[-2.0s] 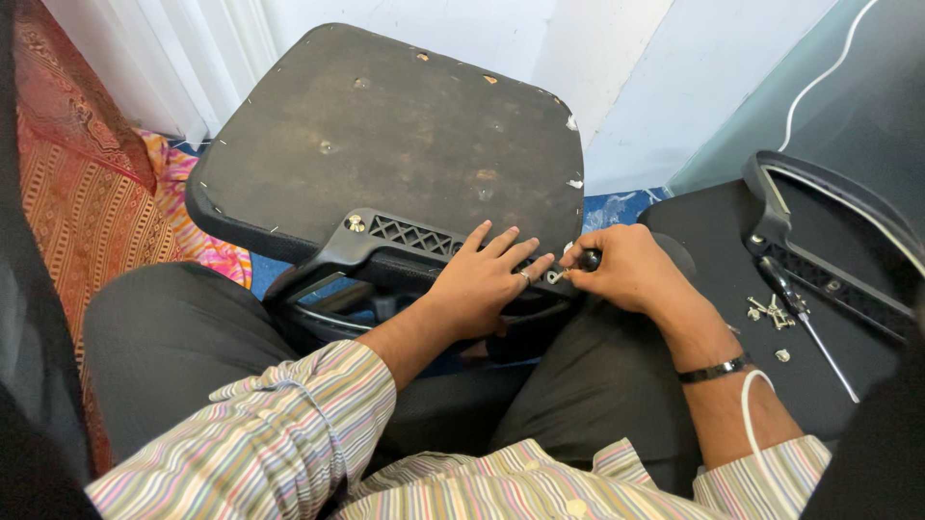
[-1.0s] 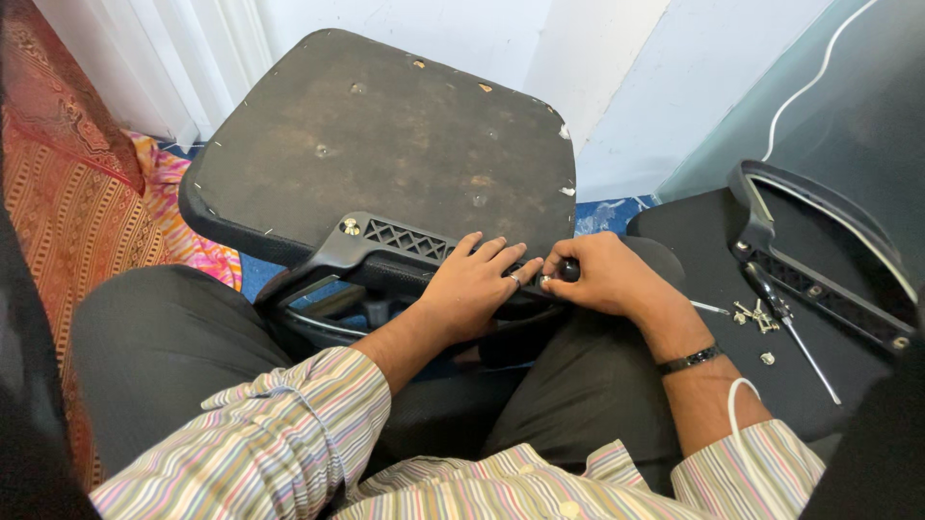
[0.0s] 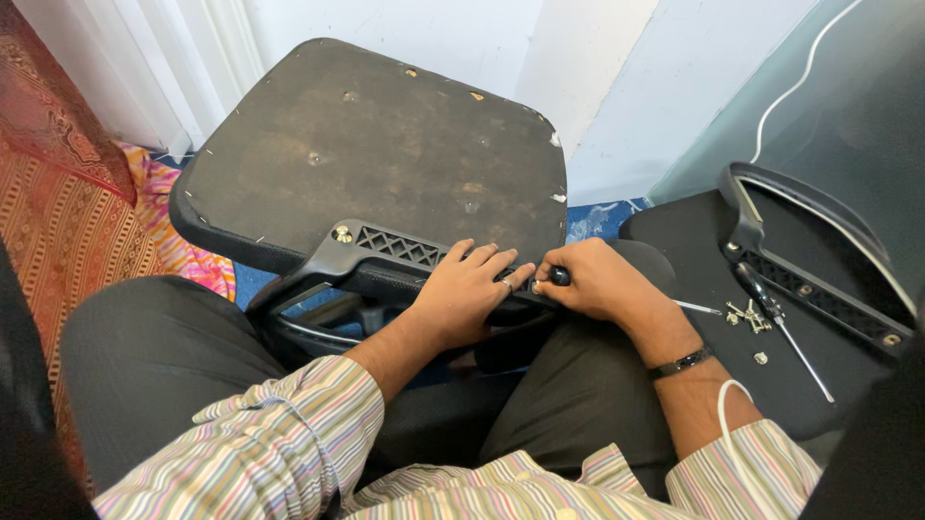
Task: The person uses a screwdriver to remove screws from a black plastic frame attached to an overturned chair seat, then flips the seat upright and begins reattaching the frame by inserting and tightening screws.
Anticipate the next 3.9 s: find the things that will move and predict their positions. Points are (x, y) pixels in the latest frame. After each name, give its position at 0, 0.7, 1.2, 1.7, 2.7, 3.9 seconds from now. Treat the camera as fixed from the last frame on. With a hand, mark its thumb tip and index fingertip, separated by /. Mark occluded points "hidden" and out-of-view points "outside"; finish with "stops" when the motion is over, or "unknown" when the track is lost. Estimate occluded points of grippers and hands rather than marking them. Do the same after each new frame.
black-handled screwdriver: (561, 276) (560, 273) (606, 249) (642, 207) (621, 204) (615, 206)
left hand: (498, 328)/(529, 263) (502, 329)/(527, 262) (556, 295)/(542, 282) (550, 292)/(552, 276) (545, 284)/(547, 279) (603, 245)/(599, 208)
right hand: (537, 287)/(542, 275) (535, 291)/(545, 273) (586, 257)/(582, 233) (625, 213)/(620, 172) (637, 177)/(669, 130) (606, 192)/(634, 167)

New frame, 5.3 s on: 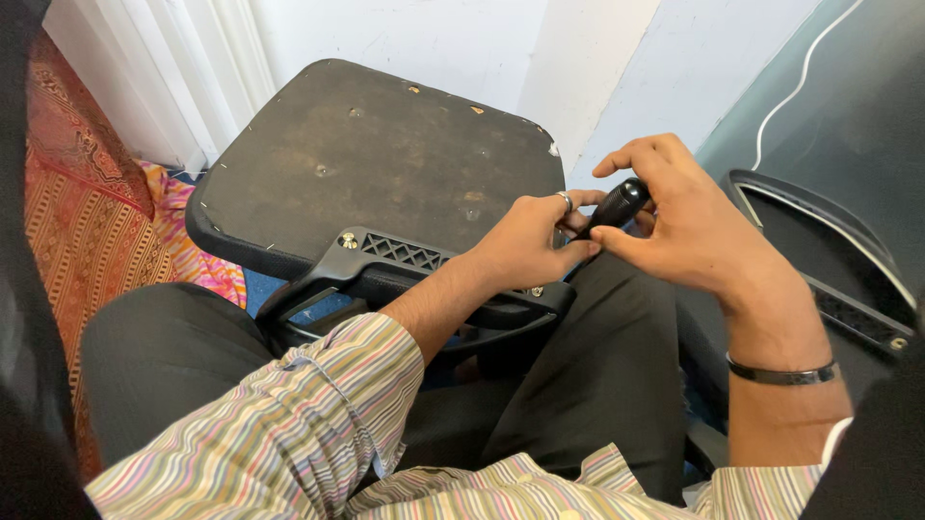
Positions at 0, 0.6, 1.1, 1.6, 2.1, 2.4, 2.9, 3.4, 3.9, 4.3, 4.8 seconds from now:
left hand: (592, 250)/(602, 195) (586, 249)/(602, 200) (593, 258)/(597, 204) (588, 247)/(596, 207) (592, 251)/(590, 198) (595, 254)/(595, 200) (588, 258)/(595, 205) (585, 248)/(595, 212) (584, 260)/(588, 206) (583, 263)/(586, 215) (588, 249)/(596, 211)
right hand: (595, 229)/(602, 174) (600, 226)/(604, 176) (599, 229)/(626, 196) (591, 227)/(604, 168) (590, 219)/(613, 175) (591, 218)/(614, 171) (602, 219)/(620, 200) (601, 229)/(605, 178) (587, 224)/(621, 204) (596, 220)/(633, 208) (579, 221)/(587, 174)

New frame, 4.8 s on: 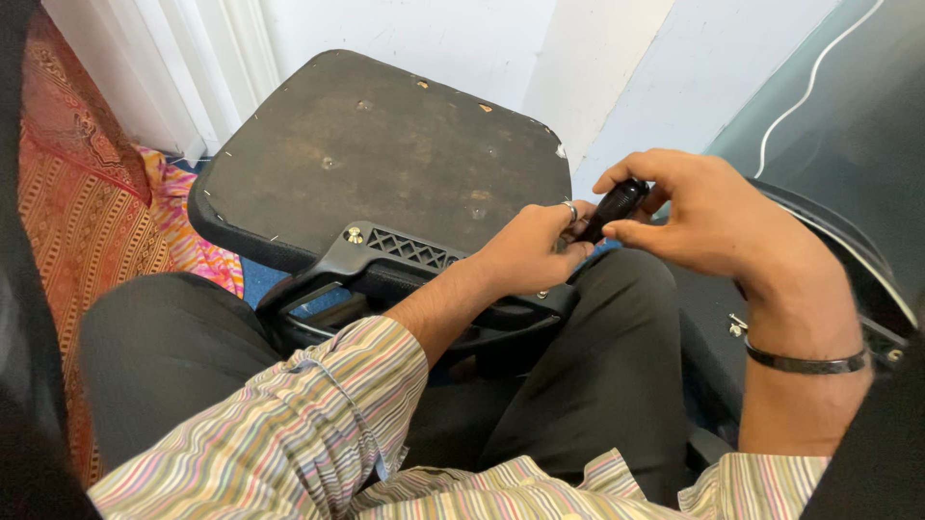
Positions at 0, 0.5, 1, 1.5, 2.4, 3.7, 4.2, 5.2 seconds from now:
black-handled screwdriver: (607, 215) (614, 211) (608, 232) (612, 229) (595, 235) (584, 235) (580, 240) (579, 242)
left hand: (595, 251)/(603, 214) (591, 262)/(594, 213) (591, 260)/(595, 214) (538, 268)/(510, 321) (465, 273)/(466, 303) (445, 265)/(443, 274) stops
right hand: (590, 223)/(598, 177) (598, 223)/(622, 208) (588, 213)/(619, 207) (595, 221)/(606, 184) (583, 229)/(595, 195) (571, 219)/(582, 197) (569, 216)/(602, 209) (578, 243)/(589, 237)

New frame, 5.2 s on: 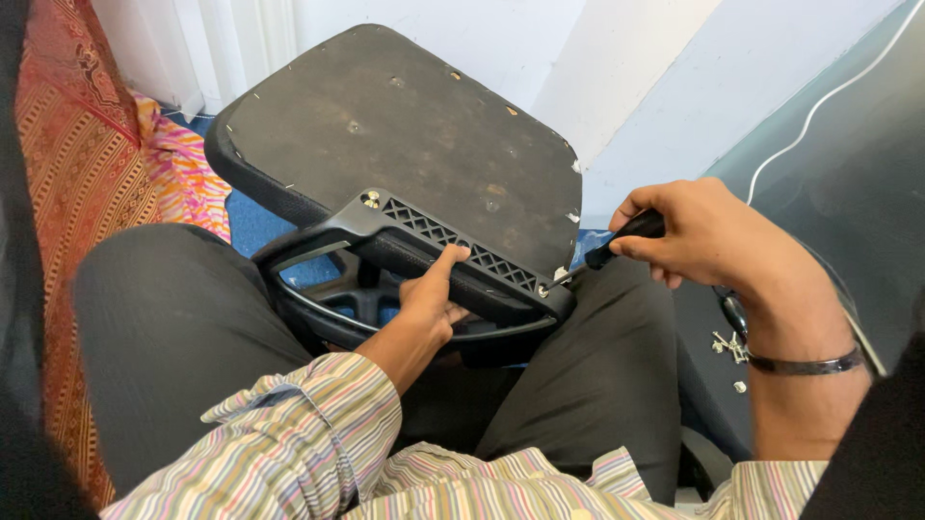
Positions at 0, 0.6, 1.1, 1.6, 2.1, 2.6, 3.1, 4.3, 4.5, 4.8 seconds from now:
black-handled screwdriver: (614, 246) (623, 177) (668, 304) (644, 291) (654, 266) (662, 283) (567, 193) (495, 172) (490, 160) (493, 152)
black padded chair seat: (400, 147) (398, 145) (426, 146) (427, 150) (427, 158) (422, 159) (419, 160) stops
black plastic armrest frame: (419, 253) (418, 252) (441, 258) (441, 259) (484, 262) stops
left hand: (464, 252)/(458, 265) (465, 248)/(460, 261) (459, 253)/(440, 273) (294, 183)/(213, 160) (325, 265)/(246, 259) (451, 246)/(427, 201) (452, 261)/(452, 234) (452, 262)/(448, 239) (465, 228)/(447, 206) (496, 187)/(486, 165)
right hand: (614, 246)/(624, 242) (625, 152)/(647, 150) (493, 276)/(513, 223) (515, 296)/(506, 244) (557, 249)/(536, 217) (559, 258)/(533, 224) (544, 180)/(539, 146) (484, 120)/(517, 121) (491, 114)/(511, 120) (477, 113)/(514, 98)

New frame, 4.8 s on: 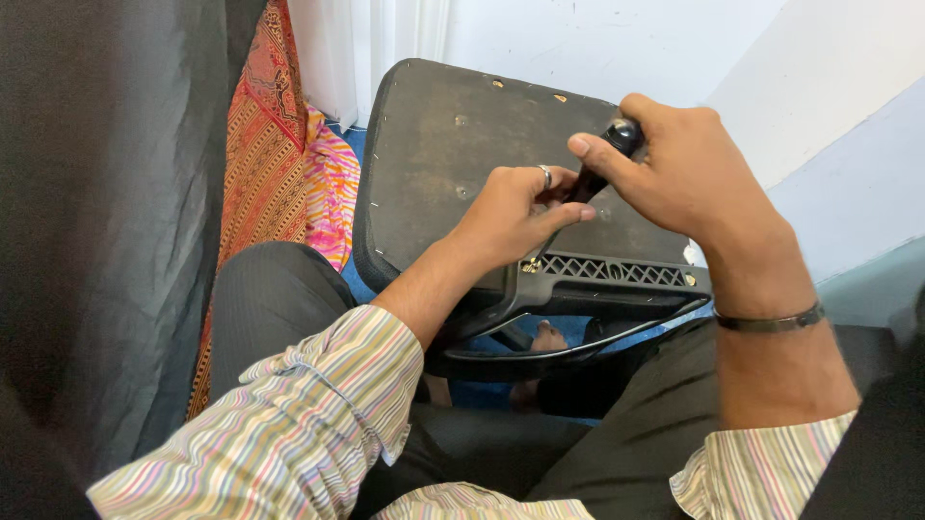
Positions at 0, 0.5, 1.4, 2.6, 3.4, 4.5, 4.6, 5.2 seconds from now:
left hand: (591, 216)/(582, 191) (585, 224)/(598, 187) (590, 213)/(599, 177) (588, 230)/(591, 179) (585, 221)/(587, 175) (590, 225)/(590, 166) (585, 221)/(588, 171) (586, 218)/(589, 158)
right hand: (578, 143)/(619, 128) (594, 173)/(594, 121) (592, 188)/(604, 134) (594, 170)/(601, 135) (593, 194)/(596, 126) (586, 183)/(591, 148) (584, 196)/(591, 133) (578, 188)/(582, 128)

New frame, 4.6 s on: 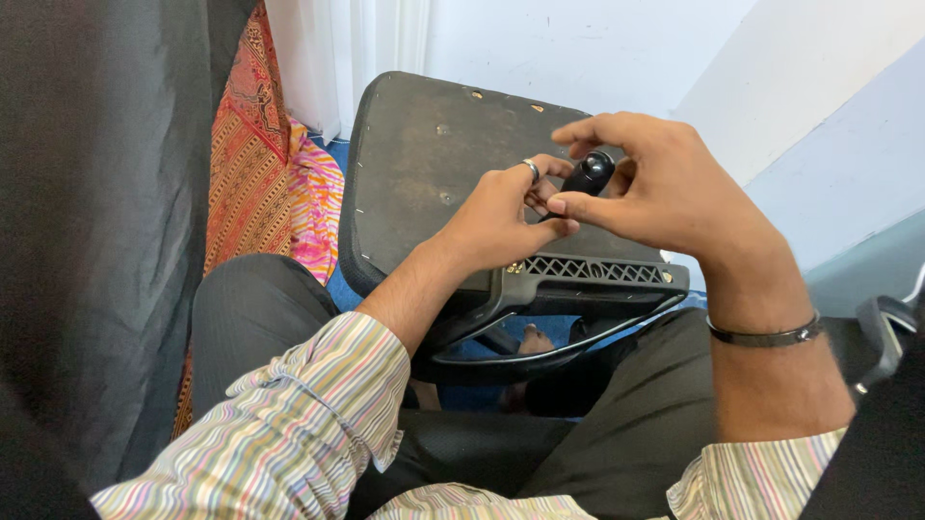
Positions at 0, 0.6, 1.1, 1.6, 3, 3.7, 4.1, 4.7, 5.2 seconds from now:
black-handled screwdriver: (577, 188) (575, 184) (565, 183) (575, 190) (580, 206) (565, 198) (558, 204) (538, 195) (549, 193)
left hand: (569, 226)/(571, 176) (570, 223)/(571, 164) (567, 222)/(565, 156) (572, 227)/(571, 162) (488, 278)/(458, 312) (442, 259)/(437, 278) (440, 257)/(435, 278) (448, 263)/(436, 276) (444, 263)/(430, 270)
right hand: (567, 202)/(572, 139) (561, 194)/(563, 135) (559, 192)/(574, 150) (566, 184)/(569, 156) (583, 186)/(614, 182) (575, 179)/(586, 169) (559, 180)/(567, 176) (522, 192)/(530, 141) (549, 159)/(567, 159)

